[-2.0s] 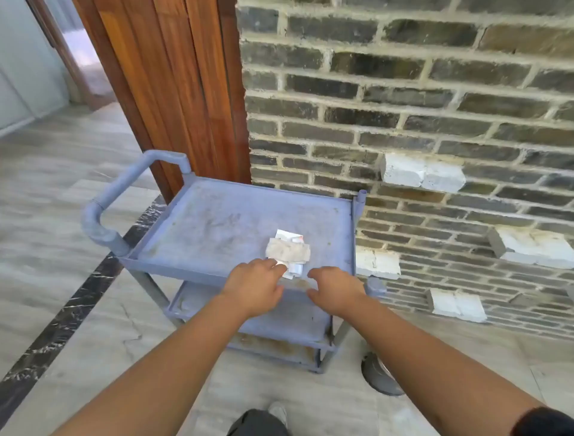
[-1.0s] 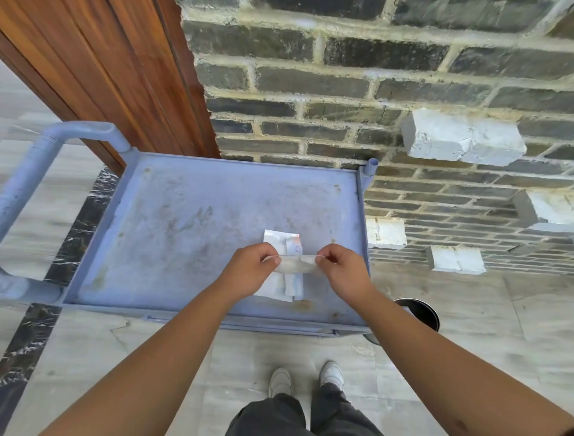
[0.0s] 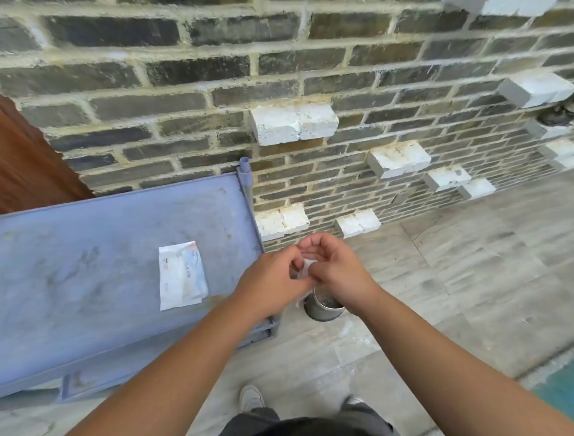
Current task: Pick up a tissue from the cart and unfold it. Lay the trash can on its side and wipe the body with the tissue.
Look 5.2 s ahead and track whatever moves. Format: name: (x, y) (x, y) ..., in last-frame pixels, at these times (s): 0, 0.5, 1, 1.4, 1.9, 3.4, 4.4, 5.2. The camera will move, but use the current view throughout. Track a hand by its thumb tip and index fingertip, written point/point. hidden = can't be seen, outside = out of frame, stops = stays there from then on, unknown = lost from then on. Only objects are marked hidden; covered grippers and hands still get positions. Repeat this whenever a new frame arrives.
white tissue: (306, 268) (427, 290) (441, 284) (406, 280) (350, 295) (373, 285) (369, 284) (326, 298)
black trash can with metal rim: (324, 304) (324, 304) (324, 304) (324, 304) (324, 304) (327, 290) (335, 321) (338, 320)
left hand: (318, 279)/(302, 270) (398, 281)/(397, 287) (396, 279)/(407, 277) (372, 288)/(374, 255) (334, 296)/(337, 286) (354, 301)/(353, 302) (316, 318)/(319, 319) (323, 330)/(312, 318)
right hand: (316, 272)/(299, 250) (417, 282)/(416, 264) (432, 276)/(439, 279) (405, 256)/(406, 249) (353, 286)/(351, 278) (379, 276)/(370, 271) (372, 278)/(365, 272) (325, 299)/(324, 294)

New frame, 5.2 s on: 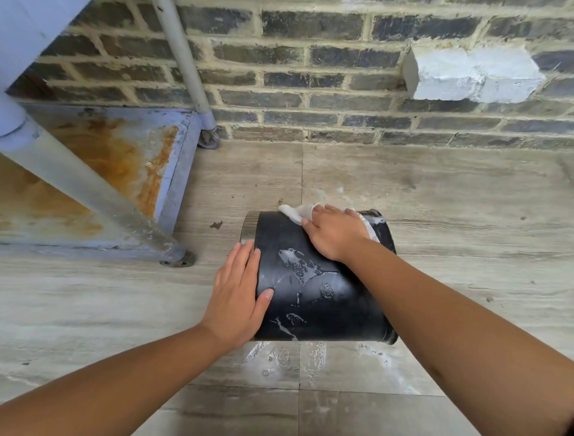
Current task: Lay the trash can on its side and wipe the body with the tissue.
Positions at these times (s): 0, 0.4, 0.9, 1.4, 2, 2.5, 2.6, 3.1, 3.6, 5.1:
white tissue: (309, 214) (316, 222) (309, 251) (315, 270) (306, 304) (302, 330) (301, 338) (300, 352) (315, 322) (306, 213)
black trash can with metal rim: (318, 277) (318, 269) (317, 264) (319, 275) (314, 292) stops
left hand: (267, 285)/(255, 248) (264, 262)/(258, 232) (265, 247)/(261, 217) (270, 306)/(259, 311) (260, 354)/(258, 361) (267, 378)/(268, 378) (270, 382)/(266, 383) (276, 296)/(291, 307) (293, 316)/(282, 268) (281, 220)/(280, 223)
right hand: (306, 217)/(313, 213) (299, 239)/(288, 227) (304, 295)/(312, 300) (304, 325)/(320, 327) (298, 356)/(317, 354) (298, 369)/(324, 374) (301, 367)/(326, 377) (320, 342)/(304, 325) (343, 316)/(351, 279) (338, 219)/(329, 217)

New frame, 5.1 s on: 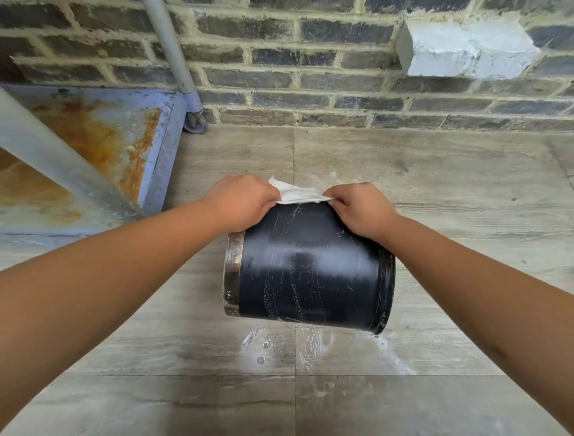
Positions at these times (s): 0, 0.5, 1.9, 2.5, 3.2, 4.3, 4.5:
white tissue: (300, 193) (297, 216) (298, 372) (396, 210) (355, 210) (341, 165) (308, 191)
black trash can with metal rim: (309, 263) (309, 263) (309, 263) (320, 268) (316, 254) (311, 260) (308, 256)
left hand: (273, 201)/(272, 205) (261, 230)/(264, 235) (266, 349)/(267, 352) (341, 252)/(342, 217) (325, 250)/(324, 211) (244, 264)/(249, 237) (245, 252)/(251, 227)
right hand: (334, 199)/(323, 198) (336, 229)/(326, 222) (317, 364)/(316, 365) (384, 220)/(383, 204) (370, 217)/(353, 204) (342, 171)/(342, 176) (316, 195)/(314, 192)

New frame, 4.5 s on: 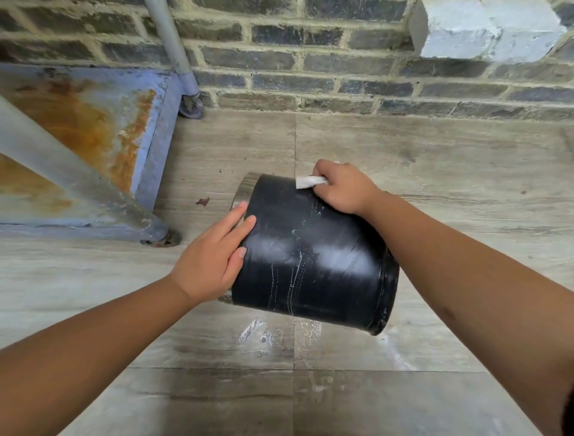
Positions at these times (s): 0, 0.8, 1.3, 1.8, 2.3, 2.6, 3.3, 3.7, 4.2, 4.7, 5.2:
white tissue: (310, 183) (272, 371) (316, 204) (289, 216) (291, 229) (293, 239) (267, 279) (301, 359) (261, 265) (304, 363) (332, 307)
black trash can with metal rim: (309, 253) (314, 249) (310, 254) (314, 253) (312, 246) (314, 253) (313, 248) (317, 243) (318, 239) (316, 242) (311, 262)
left hand: (243, 246)/(250, 220) (251, 219)/(262, 196) (250, 220)/(261, 196) (249, 223)/(260, 198) (251, 217)/(261, 193) (250, 220)/(261, 196) (250, 213)/(262, 190) (257, 203)/(267, 180) (259, 199)/(267, 178) (266, 206)/(269, 176) (234, 311)/(230, 303)
right hand: (319, 187)/(316, 184) (287, 354)/(275, 352) (305, 191)/(314, 199) (297, 224)/(284, 211) (281, 337)/(276, 343) (288, 241)/(275, 222) (279, 275)/(261, 269) (312, 347)/(295, 350) (273, 264)/(256, 259) (304, 350)/(289, 351) (318, 310)/(311, 294)

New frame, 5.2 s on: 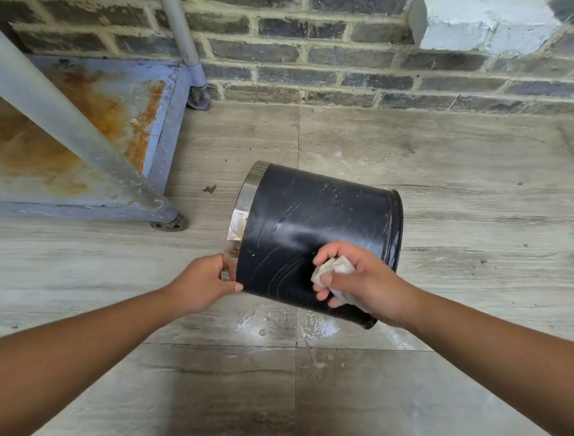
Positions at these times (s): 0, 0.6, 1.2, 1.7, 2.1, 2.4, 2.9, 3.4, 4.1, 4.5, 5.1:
white tissue: (334, 276) (342, 150) (235, 215) (318, 154) (350, 123) (319, 159) (245, 278) (329, 120) (267, 239) (312, 181) (260, 278)
black trash can with metal rim: (314, 241) (286, 204) (286, 188) (284, 200) (293, 228) (288, 231) (297, 225) (293, 232) (292, 225) (264, 224) (276, 219)
left hand: (241, 287)/(237, 280) (214, 183)/(226, 191) (207, 177)/(224, 183) (206, 188)/(226, 191) (215, 226)/(229, 228) (215, 225)/(228, 226) (210, 227)/(223, 235) (213, 232)/(224, 232) (208, 224)/(220, 236) (220, 239)/(237, 240) (221, 240)/(246, 264)
right hand: (320, 278)/(314, 264) (332, 151)/(326, 144) (244, 210)/(224, 199) (306, 157)/(296, 146) (341, 126)/(334, 118) (315, 156)/(306, 147) (249, 269)/(230, 260) (322, 121)/(313, 112) (246, 267)/(226, 265) (312, 183)/(300, 165) (245, 307)/(216, 300)

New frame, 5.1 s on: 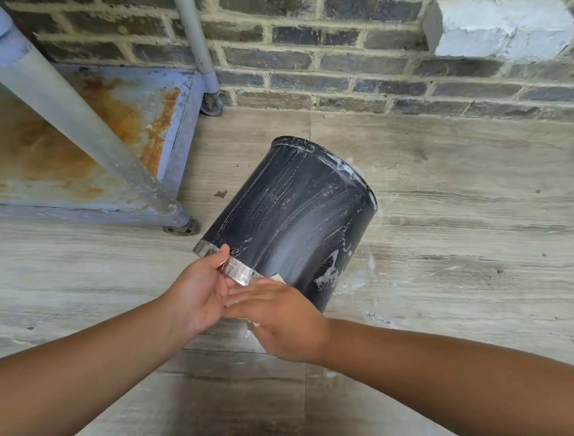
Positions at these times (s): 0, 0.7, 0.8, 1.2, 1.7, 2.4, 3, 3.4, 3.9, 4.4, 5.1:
white tissue: (272, 284) (252, 325) (249, 331) (360, 185) (305, 300) (375, 247) (364, 175) (325, 200) (270, 276) (348, 155) (239, 345)
black trash can with metal rim: (289, 225) (289, 220) (288, 222) (293, 221) (298, 214) (298, 219) (296, 211) (294, 207) (293, 197) (279, 208) (277, 206)
left hand: (234, 246)/(258, 270) (231, 246)/(248, 254) (233, 244)/(255, 262) (237, 235)/(241, 232) (229, 232)/(233, 234) (229, 225)/(232, 227) (272, 240)/(276, 250) (249, 228)/(257, 233) (240, 218)/(254, 223) (213, 226)/(227, 222) (206, 223)/(225, 219)
right hand: (256, 313)/(228, 306) (261, 274)/(234, 277) (252, 317)/(224, 313) (356, 189)/(352, 168) (304, 294)/(282, 280) (371, 245)/(380, 255) (354, 179)/(356, 171) (319, 216)/(308, 197) (279, 287)/(255, 283) (342, 151)/(339, 139) (239, 331)/(217, 324)

